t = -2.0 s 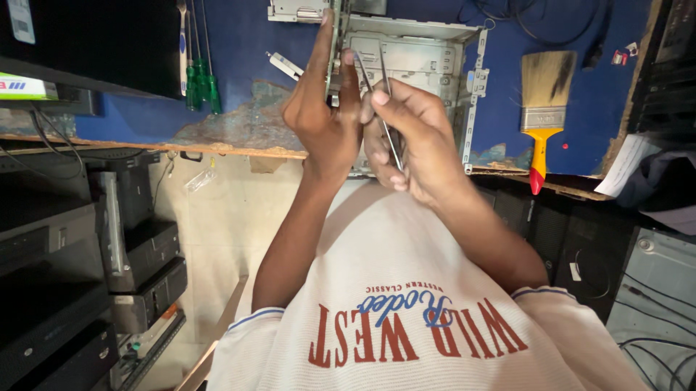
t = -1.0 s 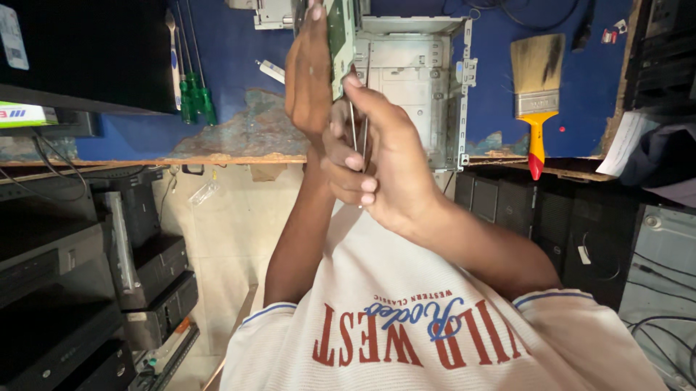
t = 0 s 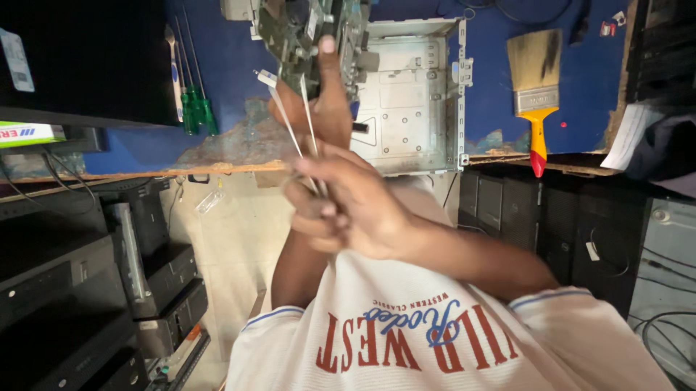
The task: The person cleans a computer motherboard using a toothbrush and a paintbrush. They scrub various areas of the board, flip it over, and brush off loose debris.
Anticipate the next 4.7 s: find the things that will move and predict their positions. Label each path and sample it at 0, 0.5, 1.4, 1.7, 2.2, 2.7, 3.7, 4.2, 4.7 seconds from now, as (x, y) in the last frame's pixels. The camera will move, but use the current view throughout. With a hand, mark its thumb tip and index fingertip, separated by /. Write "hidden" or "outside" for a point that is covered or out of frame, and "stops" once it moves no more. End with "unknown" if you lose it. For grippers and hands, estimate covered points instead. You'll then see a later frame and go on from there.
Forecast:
green motherboard: (315, 43) (356, 105) (387, 125) (392, 122) (409, 133) (390, 90) (214, 165) (176, 224) (189, 204)
metal tweezers: (302, 139) (487, 63) (462, 92) (460, 87) (477, 76) (412, 10) (381, 20) (231, 107) hidden
left hand: (338, 55)/(327, 61) (327, 111)/(323, 104) (352, 143)/(342, 137) (355, 140)/(347, 127) (367, 140)/(360, 133) (361, 76)/(358, 69) (165, 191)/(126, 168) (127, 282)/(113, 270) (136, 247)/(126, 234)
right hand: (307, 162)/(300, 170) (509, 71)/(498, 33) (498, 91)/(504, 67) (501, 83)/(511, 62) (489, 86)/(522, 50) (435, 13)/(455, 2) (415, 55)/(410, 55) (237, 116)/(245, 127) (272, 161)/(264, 157)

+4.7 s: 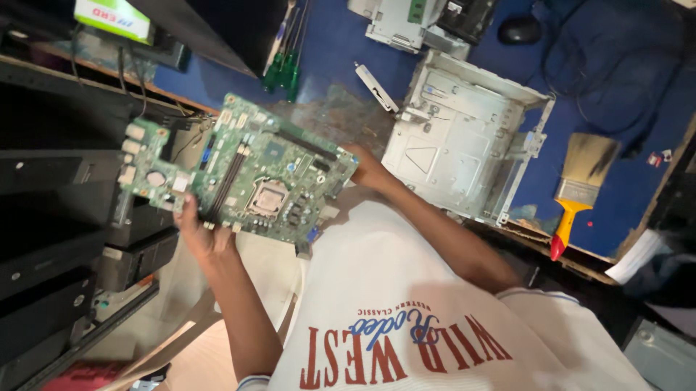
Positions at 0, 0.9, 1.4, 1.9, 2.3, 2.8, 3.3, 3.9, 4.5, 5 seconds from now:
green motherboard: (250, 176) (492, 164) (580, 193) (590, 198) (504, 161) (418, 140) (339, 136) (385, 160) (403, 144) (350, 131)
paintbrush with yellow and red handle: (576, 192) (576, 192) (576, 192) (576, 192) (576, 192) (576, 192) (585, 211) (425, 135) (381, 148) (333, 140)
open metal computer case: (462, 139) (462, 139) (479, 166) (545, 166) (545, 166) (545, 166) (545, 166) (545, 166) (545, 166) (484, 160)
left hand: (192, 195)/(186, 179) (432, 151)/(431, 136) (391, 125)/(384, 110) (372, 166)/(380, 175) (421, 195)/(429, 178) (391, 187)/(390, 164) (330, 187)/(327, 163) (378, 186)/(375, 166) (376, 184)/(374, 161) (337, 178)/(333, 159)
right hand: (332, 166)/(326, 159) (530, 216)/(533, 202) (627, 258)/(609, 233) (632, 262)/(616, 248) (555, 217)/(550, 210) (514, 201)/(507, 193) (575, 240)/(591, 239) (470, 193)/(484, 172) (466, 199)/(484, 181) (518, 201)/(533, 193)

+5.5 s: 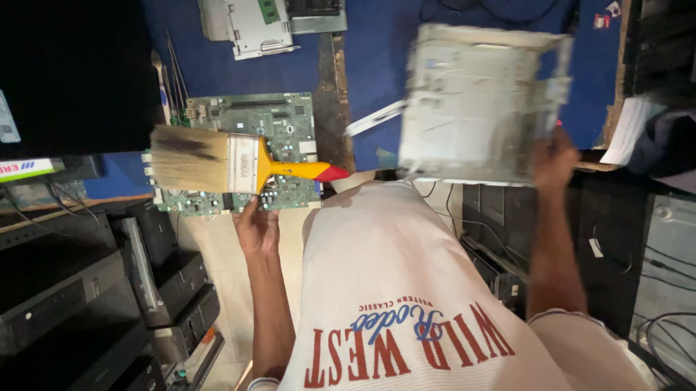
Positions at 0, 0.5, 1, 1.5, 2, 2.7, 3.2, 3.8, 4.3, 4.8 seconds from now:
green motherboard: (245, 150) (253, 148) (258, 141) (288, 137) (320, 119) (319, 120) (313, 118) (331, 116) (341, 115) (341, 115)
paintbrush with yellow and red handle: (246, 164) (255, 161) (261, 153) (289, 146) (322, 125) (587, 75) (572, 104) (562, 103) (563, 103) (563, 110)
open metal computer case: (484, 105) (567, 81) (562, 74) (540, 87) stops
left hand: (256, 197)/(245, 179) (263, 194)/(254, 178) (270, 188)/(259, 169) (294, 179)/(289, 163) (321, 160)/(316, 147) (324, 155)/(319, 143) (323, 151)/(320, 141) (340, 151)/(343, 149) (347, 163)/(358, 167) (198, 147)/(202, 141)
right hand: (542, 132)/(549, 134) (621, 99)/(649, 81) (434, 74)/(456, 39) (368, 156)/(376, 140) (351, 155)/(355, 133) (562, 105)/(574, 106) (564, 129)/(568, 133) (547, 124)/(566, 125) (548, 123)/(566, 123) (574, 132)/(600, 129)

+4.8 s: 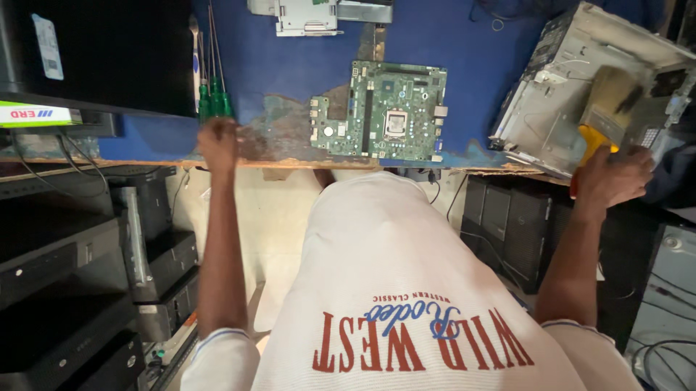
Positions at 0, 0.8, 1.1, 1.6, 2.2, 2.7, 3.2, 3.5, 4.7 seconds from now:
green motherboard: (386, 112) (386, 112) (386, 112) (386, 112) (386, 112) (377, 107) (370, 108) (368, 109) (373, 106)
white and blue toothbrush: (196, 63) (182, 38) (185, 45) (185, 43) (386, 150) (436, 142) (436, 103) (429, 104) (440, 135)
left hand: (230, 122)/(234, 118) (201, 75)/(191, 64) (196, 73)/(194, 67) (192, 60)/(186, 59) (387, 155)/(389, 152) (365, 113)/(341, 82) (368, 109)/(330, 72) (367, 109)/(328, 72) (308, 141)/(291, 126)
right hand: (605, 150)/(632, 149) (470, 165)/(477, 167) (457, 165)/(462, 166) (455, 161)/(459, 164) (400, 171)/(403, 157) (428, 150)/(431, 153) (422, 113)/(435, 123) (416, 116)/(431, 125) (421, 149)/(427, 150)

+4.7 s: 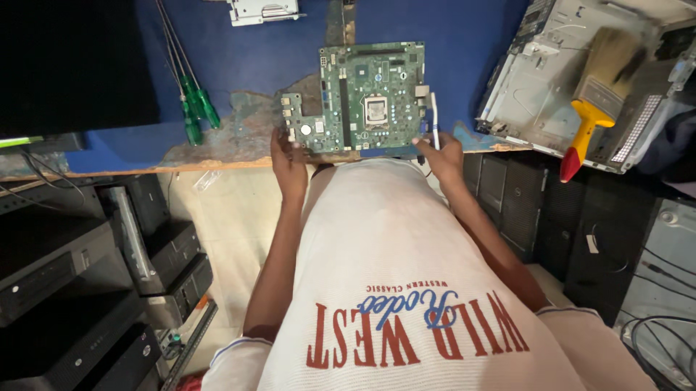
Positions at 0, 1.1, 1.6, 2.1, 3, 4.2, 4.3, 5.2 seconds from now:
green motherboard: (362, 100) (396, 80) (362, 51) (342, 59) (352, 52) (414, 105) (410, 104) (170, 92)
white and blue toothbrush: (435, 125) (517, 99) (417, 154) (416, 155) (450, 183) (552, 32) (545, 34) (409, 176)
left hand: (297, 141)/(279, 127) (344, 152)/(345, 122) (326, 126)/(316, 91) (311, 142)/(295, 97) (311, 144)/(299, 102) (367, 188)/(369, 145) (363, 185)/(363, 140) (322, 170)/(243, 125)
right hand: (416, 140)/(423, 140) (529, 81)/(512, 83) (422, 167)/(415, 147) (416, 173)/(410, 144) (431, 161)/(433, 151) (510, 47)/(517, 43) (544, 28)/(520, 35) (404, 200)/(395, 190)

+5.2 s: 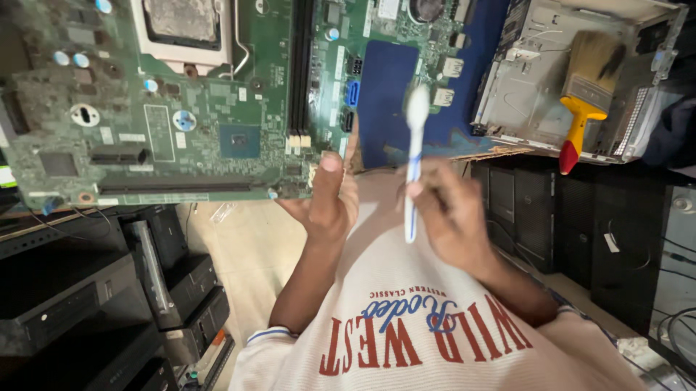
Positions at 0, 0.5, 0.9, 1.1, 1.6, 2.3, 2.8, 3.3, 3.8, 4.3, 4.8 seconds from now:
green motherboard: (212, 92) (198, 111) (185, 104) (179, 77) outside outside outside outside outside outside outside
white and blue toothbrush: (414, 163) (408, 174) (413, 169) (409, 165) (418, 152) (428, 97) (412, 122) (538, 55) (546, 57) (548, 64) (556, 96)
left hand: (335, 158)/(268, 123) (338, 166)/(289, 136) (328, 172)/(254, 141) (327, 162)/(251, 134) (325, 126)/(262, 82) (338, 102)/(282, 54) (321, 95)/(329, 97) (286, 108)/(192, 51) (272, 122)/(144, 53) (257, 120)/(127, 51) (262, 111)/(125, 59)
right hand: (411, 185)/(403, 178) (405, 183)/(394, 181) (413, 184)/(396, 185) (411, 181)/(395, 180) (419, 158)/(400, 157) (428, 110)/(408, 103) (419, 128)/(396, 117) (552, 71)/(540, 40) (564, 61)/(545, 31) (569, 77)/(553, 43) (577, 102)/(558, 69)

